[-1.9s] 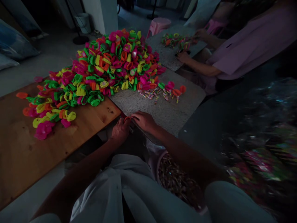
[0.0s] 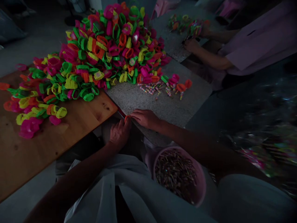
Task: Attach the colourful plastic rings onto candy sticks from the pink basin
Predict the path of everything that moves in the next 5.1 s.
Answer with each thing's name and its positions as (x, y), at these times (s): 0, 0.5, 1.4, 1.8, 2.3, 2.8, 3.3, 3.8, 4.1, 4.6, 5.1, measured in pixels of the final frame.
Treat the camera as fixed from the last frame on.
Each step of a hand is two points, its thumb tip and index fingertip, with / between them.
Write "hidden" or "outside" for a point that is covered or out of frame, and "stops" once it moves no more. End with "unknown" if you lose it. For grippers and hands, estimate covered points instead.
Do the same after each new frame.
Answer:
orange plastic ring: (127, 118) (126, 118) (180, 87) stops
green plastic ring: hidden hidden (93, 87) (101, 103) (115, 111) (124, 115) (126, 118) stops
striped candy stick: hidden hidden hidden (154, 99) (131, 111) (128, 112) (127, 115) (130, 115) (129, 114) (134, 113) hidden
left hand: (128, 125)/(129, 118) (128, 125)/(129, 118) (96, 94)/(96, 94) (104, 106)/(104, 105) (114, 114)/(114, 113) (123, 116)/(122, 118) (124, 114)/(125, 113) (126, 118)/(127, 114) (126, 117)/(127, 114) (125, 119)/(126, 119) (125, 117)/(125, 120)

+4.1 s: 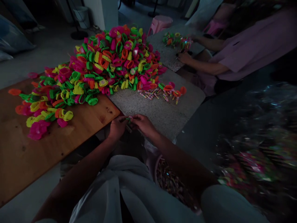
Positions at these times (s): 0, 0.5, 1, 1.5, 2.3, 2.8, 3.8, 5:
green plastic ring: (128, 120) (127, 122) (129, 121) hidden hidden hidden (167, 84) (174, 78)
left hand: (128, 120)/(129, 117) (127, 122)/(128, 122) (127, 120)/(127, 123) (127, 121)/(127, 122) (127, 119)/(126, 121) (126, 121)/(127, 123) (99, 108)/(98, 106) (131, 121)/(131, 117)
right hand: (129, 119)/(130, 119) (136, 117)/(135, 118) (134, 117)/(133, 118) (132, 119)/(130, 118) (132, 118)/(131, 118) (131, 119)/(132, 121) (167, 88)/(166, 89) (132, 121)/(130, 121)

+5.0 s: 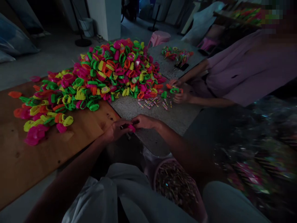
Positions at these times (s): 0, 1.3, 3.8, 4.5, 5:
pink plastic ring: (132, 128) (128, 125) (165, 93) stops
orange plastic ring: hidden hidden (148, 93) (132, 123) (127, 125)
left hand: (132, 129)/(131, 125) (127, 127)/(124, 126) (128, 129)/(127, 127) (130, 126)/(133, 118) (128, 126)/(125, 126)
right hand: (132, 128)/(131, 129) (135, 123)/(134, 122) (149, 94)/(149, 96) (133, 122)/(134, 123) (135, 109)/(135, 111)

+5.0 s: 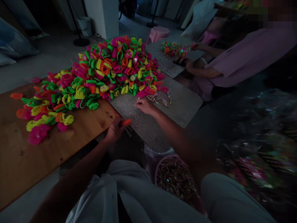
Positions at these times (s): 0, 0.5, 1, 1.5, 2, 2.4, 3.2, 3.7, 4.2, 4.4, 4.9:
orange plastic ring: (126, 123) (127, 126) (127, 123) (127, 122) (128, 122) (127, 122) (126, 122) (131, 118) (174, 92) stops
pink plastic ring: hidden hidden hidden (141, 95) (141, 95) (141, 95) (141, 95) (141, 95) (141, 95) (142, 94) (134, 101)
striped candy stick: (137, 103) (139, 100) (139, 107) (129, 119) hidden hidden hidden hidden hidden hidden hidden
left hand: (127, 124)/(125, 123) (127, 128)/(128, 126) (128, 128)/(127, 123) (128, 128)/(129, 125) (128, 129)/(130, 124) (129, 128)/(129, 126) (128, 129)/(129, 126) (129, 127)/(131, 119) (125, 130)/(126, 121) (126, 130)/(127, 122) (125, 125)/(126, 118)
right hand: (135, 107)/(135, 108) (141, 103)/(139, 102) (139, 108)/(137, 107) (130, 120)/(127, 120) (132, 121)/(127, 121) (131, 121)/(127, 122) (131, 122)/(127, 124) (138, 118)/(135, 117) (170, 94)/(168, 94) (147, 97)/(145, 92) (134, 105)/(135, 106)

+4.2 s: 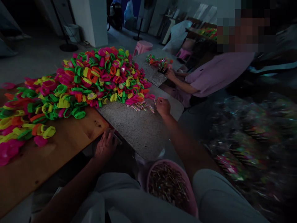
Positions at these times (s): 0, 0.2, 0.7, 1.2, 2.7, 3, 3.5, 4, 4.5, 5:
pink plastic ring: (130, 102) (131, 102) (123, 109) (114, 129) (116, 131) stops
left hand: (115, 139)/(116, 130) (115, 139)/(116, 130) (114, 135)/(115, 127) (112, 130)/(112, 128) (118, 137)/(118, 134) (118, 137)/(118, 133) (118, 137)/(117, 134) (117, 138)/(118, 134) (118, 137)/(117, 134) (115, 137)/(117, 135)
right hand: (156, 101)/(155, 101) (136, 104)/(133, 99) (123, 113)/(125, 114) (116, 132)/(117, 133) (119, 129)/(116, 129) (120, 130)/(117, 131) (120, 131)/(117, 131) (121, 131)/(117, 132) (121, 131)/(118, 132) (120, 133)/(115, 133)

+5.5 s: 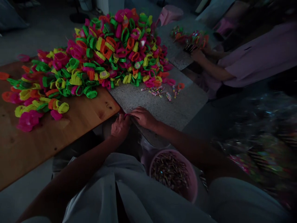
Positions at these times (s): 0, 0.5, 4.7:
left hand: (127, 121)/(128, 119) (130, 120)/(129, 117) (113, 148)/(110, 144)
right hand: (132, 117)/(127, 117) (131, 119)/(127, 117) (143, 91)/(140, 90)

